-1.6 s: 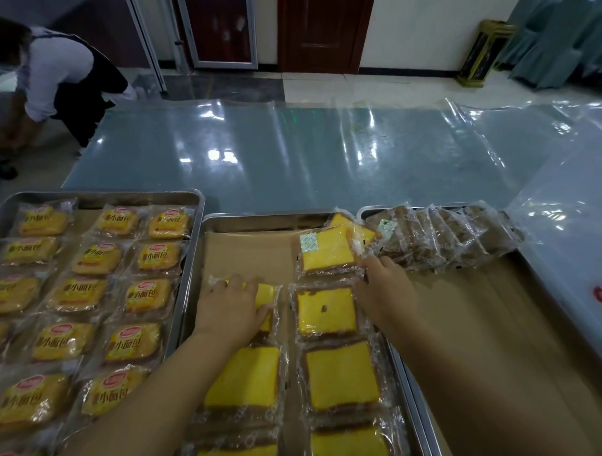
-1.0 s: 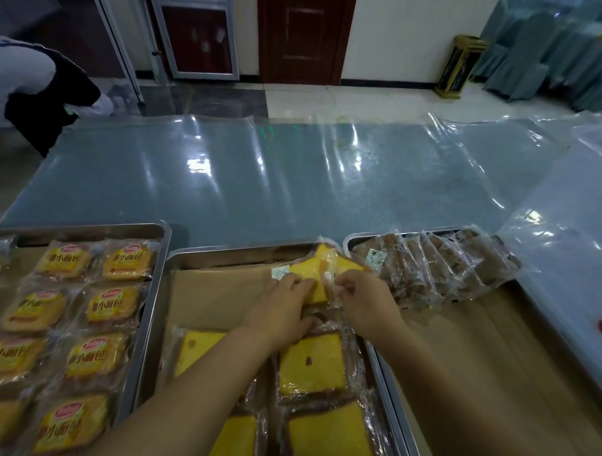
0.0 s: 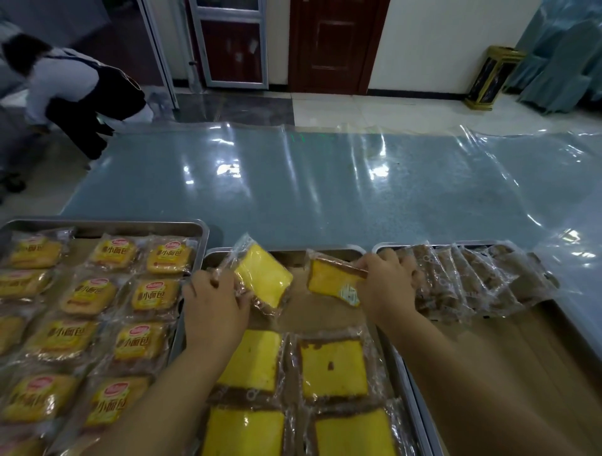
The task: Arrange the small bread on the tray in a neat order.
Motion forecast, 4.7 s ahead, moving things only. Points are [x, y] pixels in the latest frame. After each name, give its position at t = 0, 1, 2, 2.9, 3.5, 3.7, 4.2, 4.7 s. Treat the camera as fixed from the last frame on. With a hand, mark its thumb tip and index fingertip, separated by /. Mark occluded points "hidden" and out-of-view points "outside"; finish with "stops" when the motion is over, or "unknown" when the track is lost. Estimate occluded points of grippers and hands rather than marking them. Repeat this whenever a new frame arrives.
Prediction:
yellow wrapped bread slice: [262, 275] [253, 297] [248, 283] stops
yellow wrapped bread slice: [335, 280] [324, 296] [328, 282] stops
yellow wrapped bread slice: [248, 360] [248, 360] [246, 370] [238, 350] stops
yellow wrapped bread slice with dark spot: [333, 369] [333, 369] [327, 369] [335, 351] stops
yellow wrapped bread slice: [244, 433] [244, 433] [244, 433] [244, 433] [246, 436] [242, 431] [233, 445] [233, 445]
left hand: [248, 297]/[230, 285] [266, 324]/[269, 302] [260, 343]/[264, 322] [255, 371]/[256, 347] outside/[270, 447] outside/[265, 440] outside outside
right hand: [369, 279]/[358, 262] [316, 320]/[318, 301] [324, 344]/[322, 322] [332, 368]/[327, 346] outside/[332, 434] outside/[333, 429] outside outside

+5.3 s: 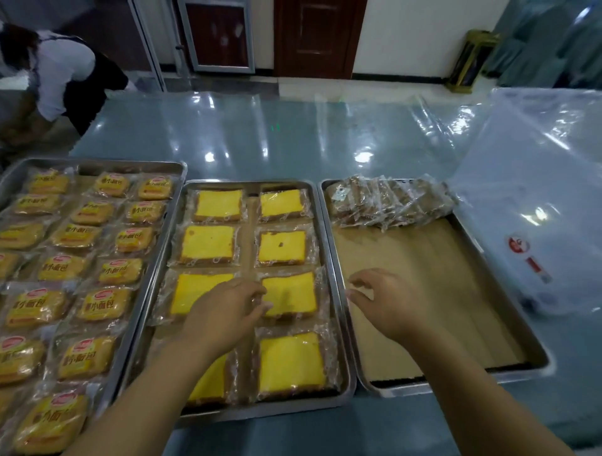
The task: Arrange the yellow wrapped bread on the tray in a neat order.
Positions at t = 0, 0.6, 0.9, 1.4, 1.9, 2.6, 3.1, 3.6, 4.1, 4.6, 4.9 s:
brown wrapped bread slice: [345, 197] [345, 197] [345, 197] [341, 201] [351, 235] [361, 300] [352, 306] [347, 346] [349, 367] stops
brown wrapped bread slice: hidden [363, 203] [363, 203] [364, 210] [400, 209] [426, 277] [423, 289] [439, 337] [446, 351] stops
left hand: [272, 301]/[269, 290] [366, 232]/[359, 228] [360, 211]/[356, 194] [359, 206]/[358, 201] [348, 214]/[362, 207] [375, 275]/[359, 276] [401, 302]/[391, 281] [410, 354]/[400, 325] [403, 287]/[394, 278] [378, 217]/[372, 194] [382, 224]/[374, 200]
right hand: [345, 288]/[346, 280] [411, 226]/[415, 229] [382, 209]/[385, 201] [384, 208]/[386, 209] [441, 207]/[444, 201] [467, 290]/[464, 285] [446, 292]/[433, 268] [476, 345]/[458, 314] [452, 269]/[445, 264] [408, 195]/[412, 180] [404, 199]/[410, 198]

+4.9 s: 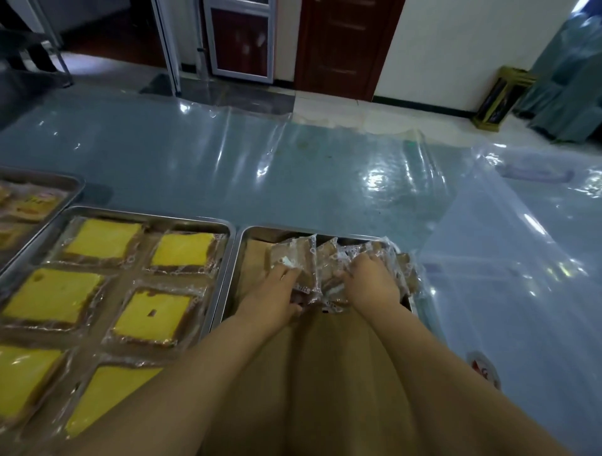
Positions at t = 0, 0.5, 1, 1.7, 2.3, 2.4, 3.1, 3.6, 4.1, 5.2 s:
brown wrapped bread slice: [292, 262] [287, 287] [274, 357] [278, 364] [268, 397] [268, 402] stops
brown wrapped bread slice: [331, 272] [329, 280] [382, 351] [369, 386] [370, 412] [375, 416] stops
brown wrapped bread slice: hidden hidden [335, 289] [335, 289] [335, 289] [335, 289] [331, 276] [306, 264] [279, 260] [277, 262]
brown wrapped bread slice: hidden hidden [371, 281] [371, 281] [371, 281] [371, 281] [368, 274] [360, 278] [333, 291] [278, 329]
left hand: [302, 304]/[302, 266] [277, 310]/[280, 283] [235, 349]/[245, 352] [283, 401]/[294, 369] [282, 414]/[280, 402] [293, 395]/[292, 374] [329, 310]/[333, 282] [287, 261]/[277, 235] [270, 287]/[287, 266] [287, 343]/[294, 318]
right hand: [343, 271]/[354, 269] [346, 275]/[354, 272] [385, 334]/[383, 324] [371, 424]/[362, 385] [380, 413]/[379, 401] [378, 384]/[383, 373] [385, 289]/[395, 276] [382, 287]/[384, 275] [334, 299]/[333, 287] [323, 338]/[324, 312]

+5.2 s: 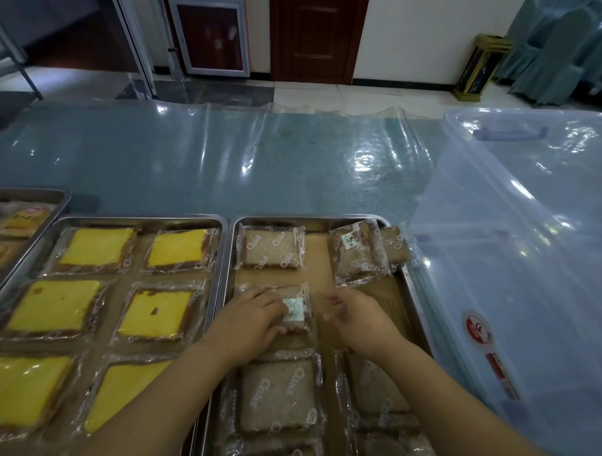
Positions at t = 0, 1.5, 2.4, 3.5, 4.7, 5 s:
brown wrapped bread slice: [357, 250] [353, 251] [350, 305] [350, 305] [364, 300] [362, 298]
brown wrapped bread slice: [395, 246] [395, 246] [374, 250] [352, 252] [356, 248] [356, 248]
left hand: [289, 323]/[294, 299] [287, 313]/[288, 287] [293, 266]/[293, 245] [285, 260]/[289, 246] [288, 313]/[285, 287] [282, 313]/[283, 286]
right hand: [323, 314]/[322, 290] [370, 263]/[364, 259] [394, 259]/[403, 239] [341, 258]/[341, 253] [350, 305]/[353, 284] [355, 305]/[356, 283]

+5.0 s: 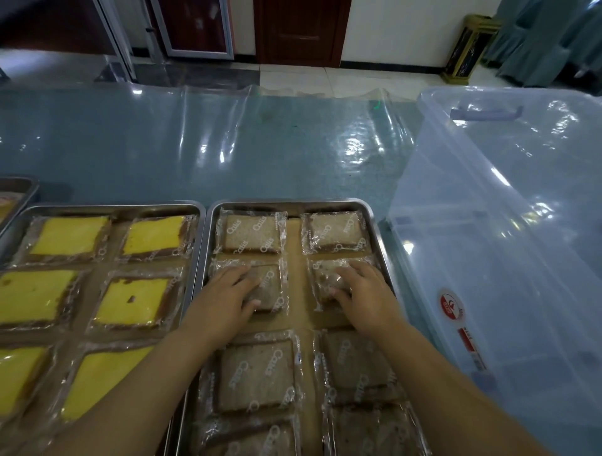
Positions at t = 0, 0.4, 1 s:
brown wrapped bread slice: [256, 375] [256, 375] [254, 348]
brown wrapped bread slice: [358, 364] [358, 364] [351, 345]
left hand: [260, 297]/[261, 271] [271, 348]/[272, 320] [273, 375]/[274, 347]
right hand: [333, 287]/[335, 266] [347, 339]/[342, 316] [349, 361]/[346, 339]

